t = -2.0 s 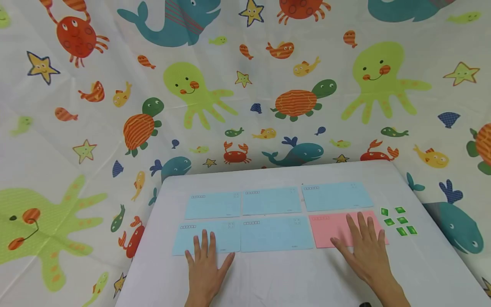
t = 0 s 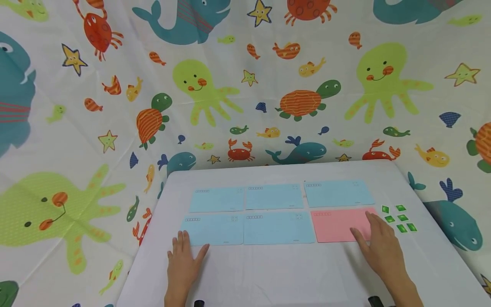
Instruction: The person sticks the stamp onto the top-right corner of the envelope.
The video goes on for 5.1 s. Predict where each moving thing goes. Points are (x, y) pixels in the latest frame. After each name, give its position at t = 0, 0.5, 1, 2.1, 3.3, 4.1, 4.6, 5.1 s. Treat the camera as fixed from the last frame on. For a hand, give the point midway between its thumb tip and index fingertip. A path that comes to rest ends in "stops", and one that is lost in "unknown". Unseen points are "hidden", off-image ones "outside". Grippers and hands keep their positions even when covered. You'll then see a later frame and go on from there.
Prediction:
left hand: (190, 241) (187, 239) (183, 243) (180, 242) stops
right hand: (358, 224) (363, 224) (369, 221) (386, 218) (399, 224) (405, 229) stops

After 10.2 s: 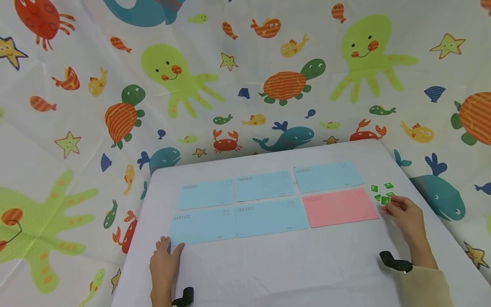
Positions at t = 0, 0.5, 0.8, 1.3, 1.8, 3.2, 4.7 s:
small green postage stamp: (385, 200) (384, 200) (383, 199) (378, 197) (372, 195) (339, 190) (315, 185)
right hand: (387, 201) (381, 199) (379, 200) (374, 199) (368, 196) (340, 191) (317, 183)

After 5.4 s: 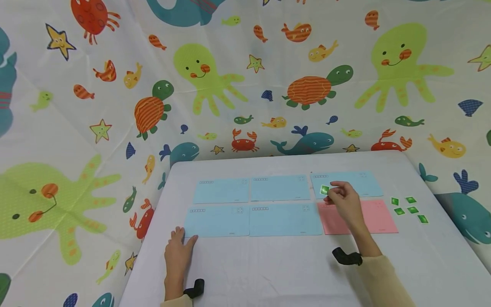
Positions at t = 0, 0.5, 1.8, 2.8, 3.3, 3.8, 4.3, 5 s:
small green postage stamp: (325, 190) (314, 192) (294, 198) (280, 203) (273, 203) (266, 205) (260, 208) (255, 209)
right hand: (326, 188) (314, 192) (293, 198) (279, 203) (272, 204) (265, 206) (257, 208) (252, 210)

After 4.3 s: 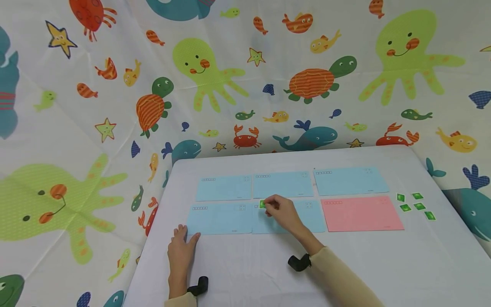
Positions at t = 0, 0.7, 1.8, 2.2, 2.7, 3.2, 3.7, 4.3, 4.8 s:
small green postage stamp: (262, 205) (257, 206) (251, 208) (247, 208) (245, 207) (242, 208) (240, 208) stops
right hand: (260, 206) (255, 208) (249, 209) (244, 210) (242, 208) (239, 209) (236, 208) stops

